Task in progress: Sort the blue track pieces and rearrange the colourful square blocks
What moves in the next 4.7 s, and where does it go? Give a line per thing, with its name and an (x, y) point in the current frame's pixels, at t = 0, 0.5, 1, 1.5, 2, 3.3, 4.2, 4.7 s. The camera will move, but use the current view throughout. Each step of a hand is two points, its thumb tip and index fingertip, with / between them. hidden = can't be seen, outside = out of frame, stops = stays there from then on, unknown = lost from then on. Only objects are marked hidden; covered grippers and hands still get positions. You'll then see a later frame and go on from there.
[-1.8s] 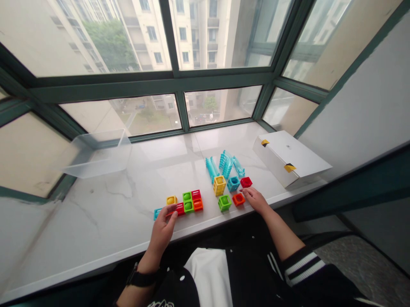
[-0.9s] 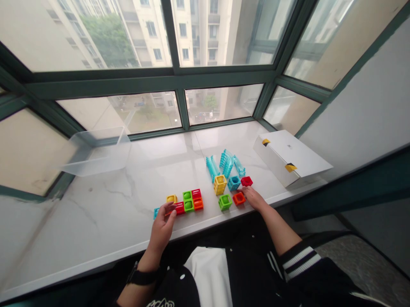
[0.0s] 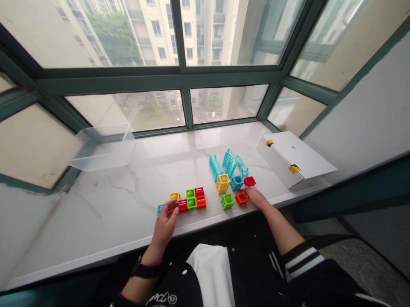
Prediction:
blue square block: (160, 209) (166, 210) (165, 211) (163, 212) (157, 203) (193, 207) (253, 174) (242, 177)
left hand: (178, 207)/(177, 202) (173, 208)/(172, 201) (168, 214)/(169, 204) (166, 215)/(170, 205) (151, 205)/(147, 196) (191, 217)/(186, 204) (186, 218)/(185, 204) (186, 217)/(185, 204)
right hand: (246, 186)/(241, 191) (256, 182)/(249, 184) (199, 214)/(194, 209) (195, 225)/(190, 208) (196, 225)/(191, 209) (192, 222)/(190, 198) (246, 180)/(257, 165) (238, 182)/(243, 168)

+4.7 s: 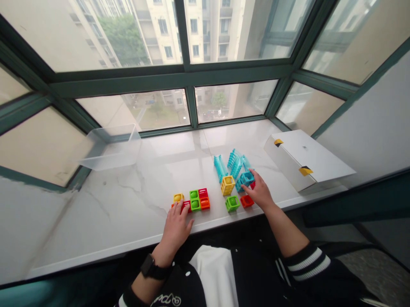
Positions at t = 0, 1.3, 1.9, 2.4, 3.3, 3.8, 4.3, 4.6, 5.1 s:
red square block: (203, 193) (203, 193) (203, 193) (203, 193) (203, 193) (200, 199) stops
orange square block: (205, 203) (205, 203) (205, 203) (205, 203) (200, 209) (195, 216) (181, 227) stops
green square block: (194, 194) (194, 194) (194, 194) (194, 194) (194, 194) (189, 202) stops
orange square block: (175, 206) (175, 206) (175, 206) (175, 206) (173, 207) (171, 210) stops
left hand: (190, 218)/(189, 205) (190, 220)/(189, 206) (190, 220)/(189, 205) (190, 220)/(189, 205) (188, 220)/(189, 206) (186, 214)/(185, 208) (198, 214)/(195, 200) stops
right hand: (243, 184)/(248, 169) (241, 186)/(247, 172) (241, 186)/(249, 170) (240, 186)/(253, 168) (200, 213)/(196, 206) (202, 216)/(197, 205) (204, 211)/(198, 198) (203, 206)/(197, 201) (203, 206)/(199, 201)

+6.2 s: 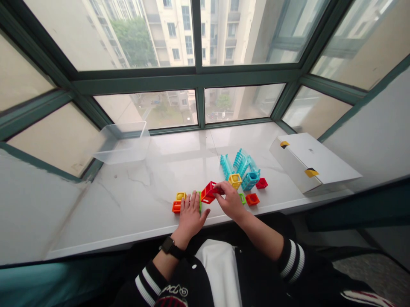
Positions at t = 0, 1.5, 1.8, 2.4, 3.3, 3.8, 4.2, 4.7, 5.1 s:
red square block: (209, 191) (207, 197) (208, 201) (213, 204) (212, 200) (274, 171) (282, 179) (267, 178) (266, 179)
left hand: (208, 209)/(199, 193) (207, 205)/(203, 195) (208, 209)/(204, 198) (209, 210)/(207, 197) (210, 209)/(204, 199) (206, 205)/(202, 195) (203, 198)/(200, 193) stops
right hand: (217, 193)/(214, 191) (211, 205)/(209, 194) (211, 207)/(208, 190) (215, 209)/(213, 201) (211, 212)/(210, 186) (263, 179)/(279, 160) (274, 186)/(284, 172) (262, 184)/(268, 173) (260, 184)/(266, 174)

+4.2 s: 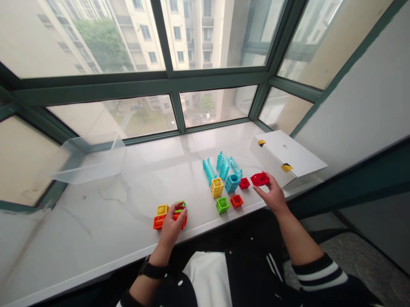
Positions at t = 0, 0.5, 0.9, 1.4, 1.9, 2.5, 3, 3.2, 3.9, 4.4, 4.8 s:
red square block: (259, 179) (248, 179) (246, 180) stops
orange square block: (180, 220) (180, 220) (180, 220) (180, 220) (180, 220) (180, 220) (174, 220) (174, 220) (188, 216) (188, 214) (191, 213)
left hand: (185, 209)/(183, 204) (184, 208)/(183, 206) (185, 209)/(184, 206) (184, 209)/(184, 207) (185, 209)/(184, 207) (184, 210)/(184, 207) (167, 207)/(174, 205) (163, 207)/(175, 204) (184, 213)/(183, 205) (189, 217)/(181, 205) (193, 221)/(185, 204)
right hand: (254, 186)/(263, 171) (244, 185)/(250, 172) (243, 185)/(247, 174) (242, 185)/(247, 175) (242, 186)/(246, 175) (242, 187)/(247, 175) (263, 188)/(269, 174) (248, 187)/(246, 178) (193, 222)/(187, 209) (194, 221)/(189, 205) (194, 219)/(192, 206)

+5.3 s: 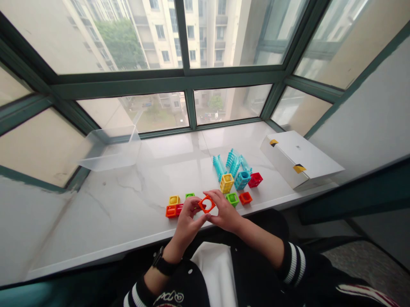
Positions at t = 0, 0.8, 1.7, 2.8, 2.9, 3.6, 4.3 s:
orange square block: (207, 204) (259, 192) (248, 196) stops
red square block: (179, 209) hidden hidden hidden hidden hidden (187, 210)
orange square block: (171, 211) (171, 211) (171, 211) (171, 211) (171, 211) (171, 211) (179, 212)
left hand: (208, 213)/(201, 202) (194, 212)/(194, 202) (194, 214)/(193, 202) (194, 215)/(194, 202) (194, 215)/(194, 202) (198, 213)/(197, 199) (185, 214)/(185, 202)
right hand: (205, 216)/(202, 193) (252, 198)/(257, 184) (243, 201)/(247, 190) (243, 200)/(246, 190) (243, 201)/(248, 188) (264, 194)/(260, 182) (203, 217)/(195, 206)

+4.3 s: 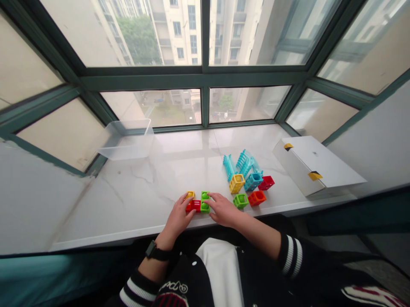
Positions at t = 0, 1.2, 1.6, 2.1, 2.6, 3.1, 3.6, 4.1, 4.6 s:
green square block: (204, 206) (209, 206) (208, 203) (206, 200) (205, 198) (208, 198) (206, 197) (204, 202) (214, 203)
green square block: (205, 195) (213, 197) hidden hidden hidden hidden hidden hidden hidden
left hand: (193, 209)/(194, 198) (191, 207)/(194, 200) (187, 207)/(191, 198) (187, 208)/(190, 198) (204, 212)/(208, 199) (202, 211)/(207, 197) (207, 205)/(201, 189) (204, 200)/(205, 194) (204, 199)/(211, 196)
right hand: (211, 214)/(203, 202) (216, 206)/(209, 200) (212, 207)/(212, 200) (210, 203)/(211, 199) (211, 204)/(211, 200) (215, 200)/(212, 193) (212, 201)/(211, 193) (208, 213)/(204, 193) (215, 211)/(212, 192)

